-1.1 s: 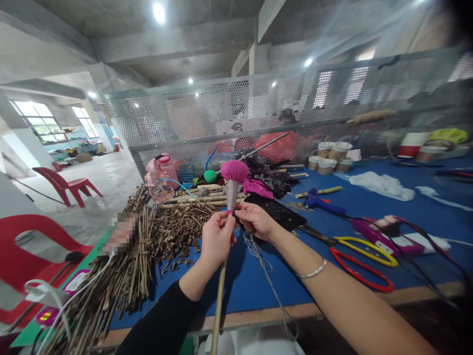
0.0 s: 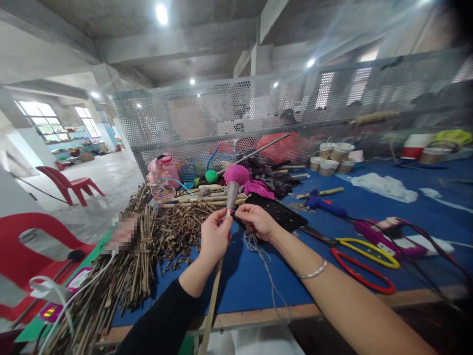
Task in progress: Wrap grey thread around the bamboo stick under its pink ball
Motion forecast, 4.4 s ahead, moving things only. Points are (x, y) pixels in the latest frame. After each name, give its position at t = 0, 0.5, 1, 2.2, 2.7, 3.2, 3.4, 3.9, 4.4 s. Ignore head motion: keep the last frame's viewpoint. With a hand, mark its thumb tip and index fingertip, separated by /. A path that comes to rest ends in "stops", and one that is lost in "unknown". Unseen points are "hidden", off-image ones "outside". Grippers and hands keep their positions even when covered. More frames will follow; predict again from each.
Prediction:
bamboo stick with pink ball: (228, 219) (236, 225) (229, 220) (205, 220) (207, 219) stops
grey thread: (262, 255) (264, 260) (263, 255) (289, 289) (287, 304) (278, 251) (276, 238) (284, 235) (291, 233)
left hand: (233, 215)/(230, 211) (237, 218)/(242, 224) (235, 221)/(234, 213) (207, 202)/(212, 209) (210, 205)/(215, 213) stops
right hand: (235, 212)/(241, 216) (237, 212)/(237, 214) (236, 211)/(239, 214) outside/(310, 341) unknown

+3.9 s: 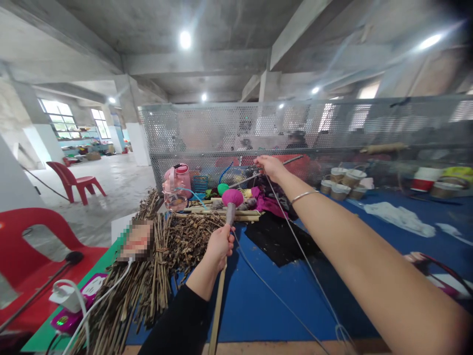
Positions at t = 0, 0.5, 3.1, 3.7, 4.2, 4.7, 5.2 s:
bamboo stick with pink ball: (228, 231) (229, 232) (254, 242) (245, 234) (244, 236) (250, 235) (259, 237)
grey thread: (307, 260) (320, 261) (285, 314) (275, 292) (269, 298) (282, 293) (286, 293)
left hand: (229, 223)/(235, 230) (232, 221)/(236, 231) (261, 233)/(263, 244) (250, 223)/(252, 234) (248, 228)/(249, 240) (256, 226)/(250, 222) (268, 236)/(259, 235)
right hand: (256, 159)/(256, 164) (273, 130)/(275, 135) unknown

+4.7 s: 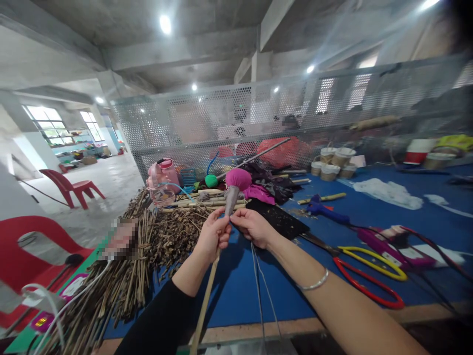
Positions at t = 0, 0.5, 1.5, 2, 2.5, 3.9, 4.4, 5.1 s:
left hand: (229, 214)/(227, 210) (241, 222)/(236, 222) (236, 218)/(235, 222) (235, 219)/(231, 221) (233, 217)/(230, 219) (239, 223)/(233, 224) stops

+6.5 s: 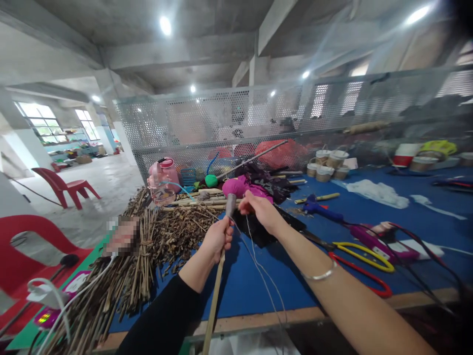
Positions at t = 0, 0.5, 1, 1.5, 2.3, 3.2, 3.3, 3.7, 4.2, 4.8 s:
bamboo stick with pink ball: (226, 227) (227, 230) (227, 228) (225, 228) (225, 229) (231, 227) (229, 228) (231, 224) (233, 227) (236, 224)
grey thread: (256, 263) (257, 265) (258, 267) (260, 269) (264, 271) (265, 272) (266, 272) (265, 271) (266, 273) (264, 268)
left hand: (230, 215)/(233, 224) (229, 217)/(232, 226) (230, 217)/(233, 226) (230, 217)/(230, 232) (229, 217)/(230, 230) (242, 223)/(233, 227) stops

